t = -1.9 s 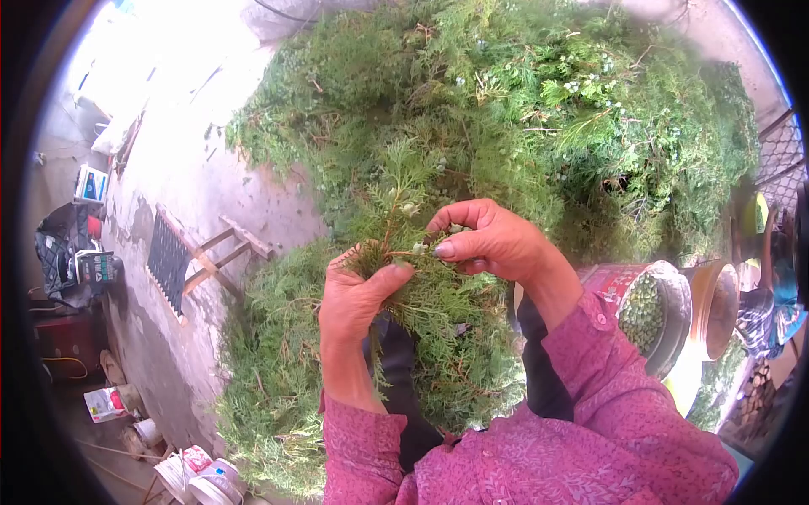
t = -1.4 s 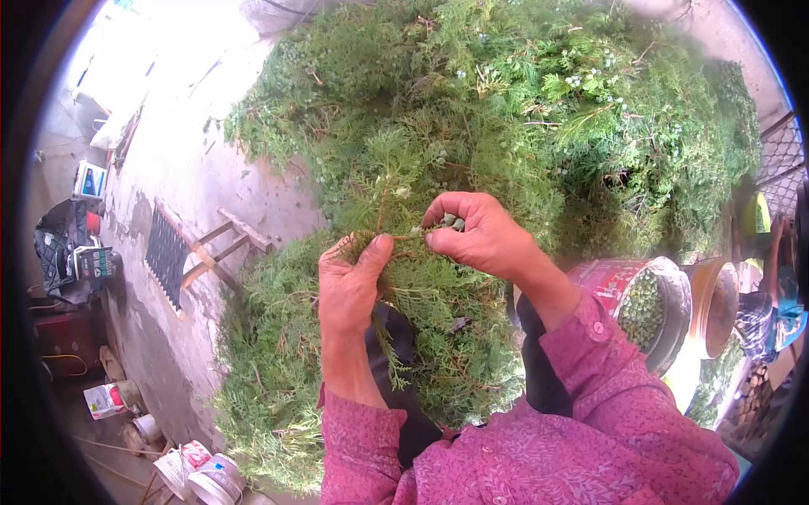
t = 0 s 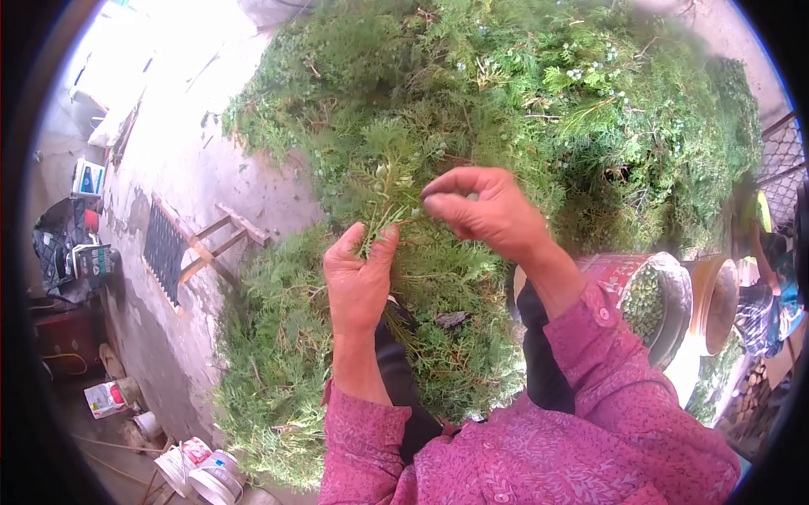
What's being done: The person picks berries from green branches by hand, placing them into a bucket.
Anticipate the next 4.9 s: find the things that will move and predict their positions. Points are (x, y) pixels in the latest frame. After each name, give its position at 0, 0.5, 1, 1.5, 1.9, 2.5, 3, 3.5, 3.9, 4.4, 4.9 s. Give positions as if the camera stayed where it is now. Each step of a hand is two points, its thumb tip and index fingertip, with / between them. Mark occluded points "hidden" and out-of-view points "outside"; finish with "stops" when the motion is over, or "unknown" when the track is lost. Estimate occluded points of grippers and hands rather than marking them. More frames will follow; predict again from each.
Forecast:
green cypress sprig: (389, 212) (401, 216) (417, 217) (430, 230) (436, 240) (438, 278) (566, 472) outside outside outside hidden
handful of green berries: (460, 201) (483, 187) (480, 201) (478, 216) hidden hidden hidden hidden hidden hidden hidden
left hand: (388, 229)/(388, 226) (399, 232)/(404, 227) (417, 244)/(410, 237) (426, 257)/(422, 244) (417, 262)/(411, 243) (431, 308)/(427, 296) (540, 479)/(554, 472) outside outside outside (289, 458)/(254, 442)
right hand: (435, 202)/(430, 200) (471, 161)/(465, 167) (441, 188)/(446, 195) (464, 163)/(441, 171) (458, 189)/(436, 201) (470, 255)/(460, 237) (587, 400)/(592, 379) (673, 334)/(685, 319) (620, 504)/(630, 491) (731, 418)/(726, 412) (672, 368)/(673, 354)

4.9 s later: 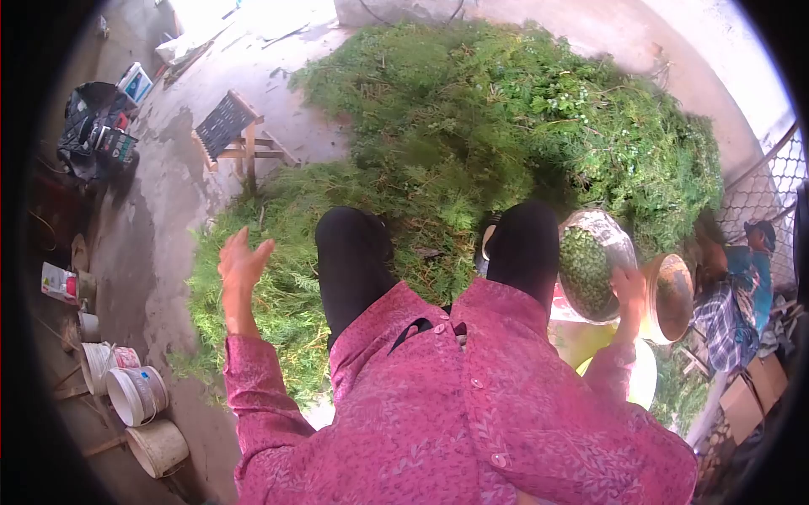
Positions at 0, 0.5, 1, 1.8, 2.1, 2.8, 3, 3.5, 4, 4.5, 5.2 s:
small cypress sprig with berries: hidden hidden hidden (418, 102) (425, 97) (424, 97) (422, 99) (432, 97) (435, 103) (415, 107) (424, 98)
handful of green berries: hidden hidden hidden hidden hidden hidden (479, 91) (472, 96) (465, 102) (458, 107) (445, 111)
left hand: (269, 247)/(244, 230) (402, 137)/(387, 121) (399, 94)/(400, 101) (417, 100)/(416, 103) (424, 100)/(426, 103) (420, 101)/(423, 103) (413, 99)/(415, 101) (424, 101)/(425, 103) (439, 117)/(421, 103) (402, 113)/(401, 107) (427, 104)/(430, 106)
right hand: (614, 273)/(615, 270) (467, 178)/(465, 172) (417, 178)/(421, 183) (421, 142)/(414, 135) (448, 93)/(452, 90) (471, 94)/(469, 92) (482, 84)/(477, 85) (451, 92)/(448, 96) (451, 100)/(451, 100) (453, 98)/(453, 99) (437, 112)/(443, 110)

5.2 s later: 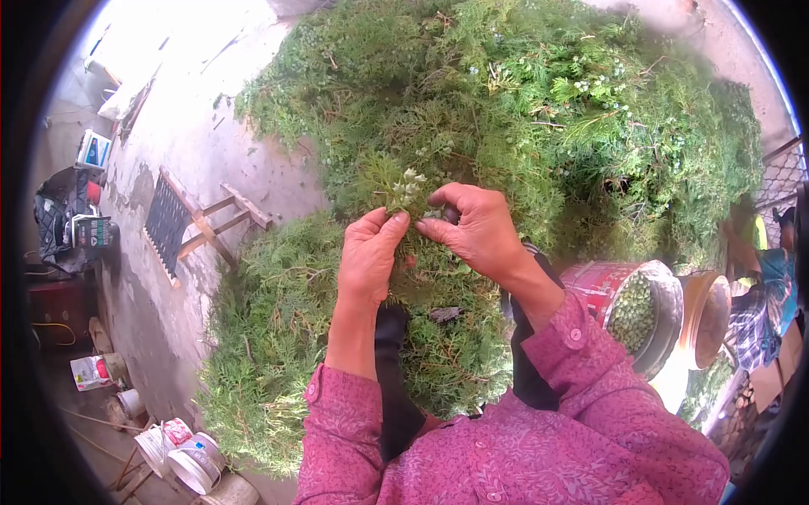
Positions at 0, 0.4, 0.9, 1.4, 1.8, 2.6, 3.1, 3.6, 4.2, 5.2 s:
small cypress sprig with berries: (398, 196) (388, 195) (395, 196) (398, 197) (362, 198) (371, 208) (404, 214) (410, 227) (442, 286) (527, 494)
handful of green berries: (442, 213) (484, 195) (482, 205) (480, 215) (478, 223) (482, 202) (452, 196) (440, 208) hidden hidden
left hand: (405, 210)/(411, 208) (389, 210)/(392, 206) (397, 211)/(400, 207) (395, 213)/(400, 206) (362, 209)/(364, 202) (368, 214)/(371, 214) (408, 232)/(415, 231) (422, 243)/(432, 231) (459, 301)/(470, 289) (528, 496)/(533, 488)
right hand: (427, 221)/(437, 208) (472, 168)/(462, 160) (459, 174)/(461, 173) (423, 215)/(424, 214) (463, 203)/(453, 202) (468, 183)/(465, 177) (434, 208)/(430, 187) (419, 226)/(420, 207) (464, 223)/(465, 213) (544, 497)/(534, 486)

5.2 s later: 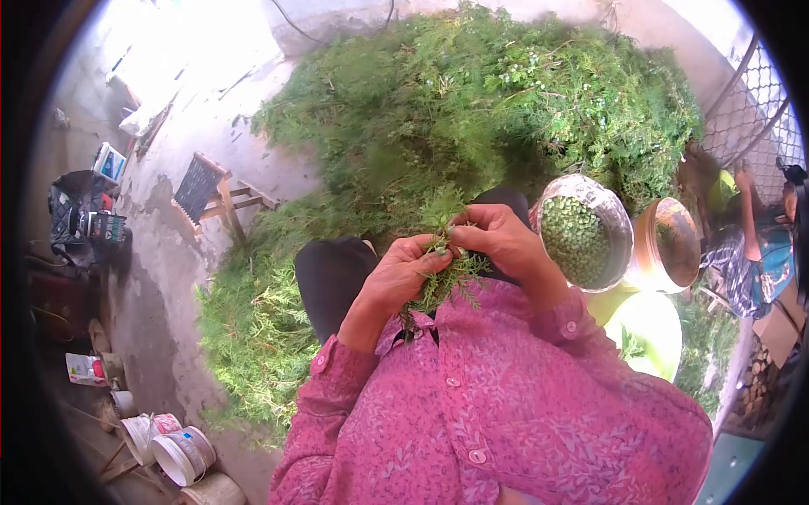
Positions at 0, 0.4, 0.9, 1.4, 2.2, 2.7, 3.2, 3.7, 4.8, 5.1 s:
cypress branch with long bare stem: hidden hidden hidden hidden hidden hidden hidden hidden (395, 178) (342, 210)
left hand: (449, 252)/(455, 252) (439, 259)/(448, 259) (442, 262)/(443, 266) (445, 265)/(443, 265) (266, 289)/(252, 276) (376, 216)/(370, 208) (379, 191)/(376, 181) (393, 204)/(388, 195) (391, 177)/(391, 180) (341, 190)/(346, 195)
right hand: (456, 232)/(449, 235) (494, 197)/(488, 193) (439, 257)/(441, 245) (464, 237)/(471, 235) (549, 189)/(551, 188) (410, 184)/(413, 183) (413, 185)/(415, 185) (413, 184)/(415, 184) (395, 187)/(394, 176) (386, 227)/(380, 209)

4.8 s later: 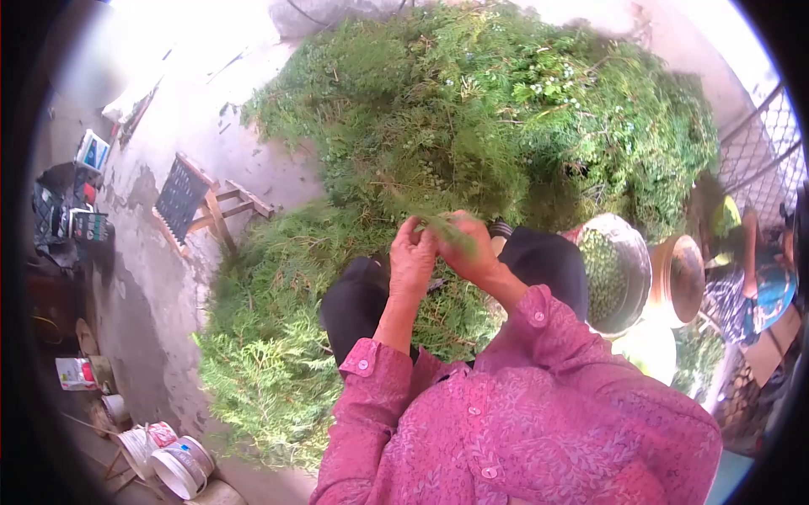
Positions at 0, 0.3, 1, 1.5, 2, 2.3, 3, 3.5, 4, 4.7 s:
cypress branch with long bare stem: (436, 227) (386, 290) (420, 356) (437, 357) (384, 372) (406, 366) (406, 375) (413, 365) (447, 377) (403, 371)
left hand: (434, 229)/(428, 227) (384, 265)/(389, 269) (408, 341)/(406, 316) (436, 355)/(426, 324) (359, 367)/(354, 353) (384, 361)/(375, 348) (373, 375)/(382, 370) (383, 359)/(401, 365) (412, 346)/(437, 359) (379, 355)/(397, 356)
right hand: (435, 238)/(433, 223) (444, 317)/(438, 295) (515, 309)/(509, 300) (510, 313)/(493, 295) (522, 320)/(511, 315) (516, 339)/(491, 308) (507, 349)/(497, 345) (621, 276)/(625, 267) (500, 370)/(508, 341) (574, 351)/(564, 349)

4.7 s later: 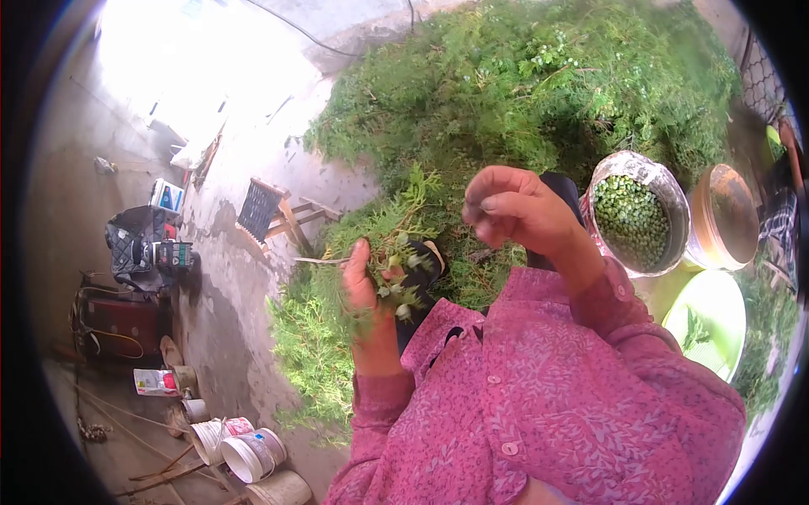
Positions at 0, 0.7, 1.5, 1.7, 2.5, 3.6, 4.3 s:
cypress branch with long bare stem: (379, 252) (380, 257) (367, 257) (379, 256) (385, 251) (398, 254) (400, 261)
left hand: (360, 237)/(373, 239) (358, 239)/(364, 241) (344, 236)/(353, 236) (356, 235)/(363, 235) (366, 234)/(374, 233) (389, 227)/(391, 226) (397, 231)/(403, 226)
right hand: (480, 202)/(474, 204) (477, 213)/(472, 219) (460, 246)/(458, 255) (442, 241)/(439, 255) (449, 234)/(449, 231) (623, 195)/(635, 182) (444, 288)/(457, 299)

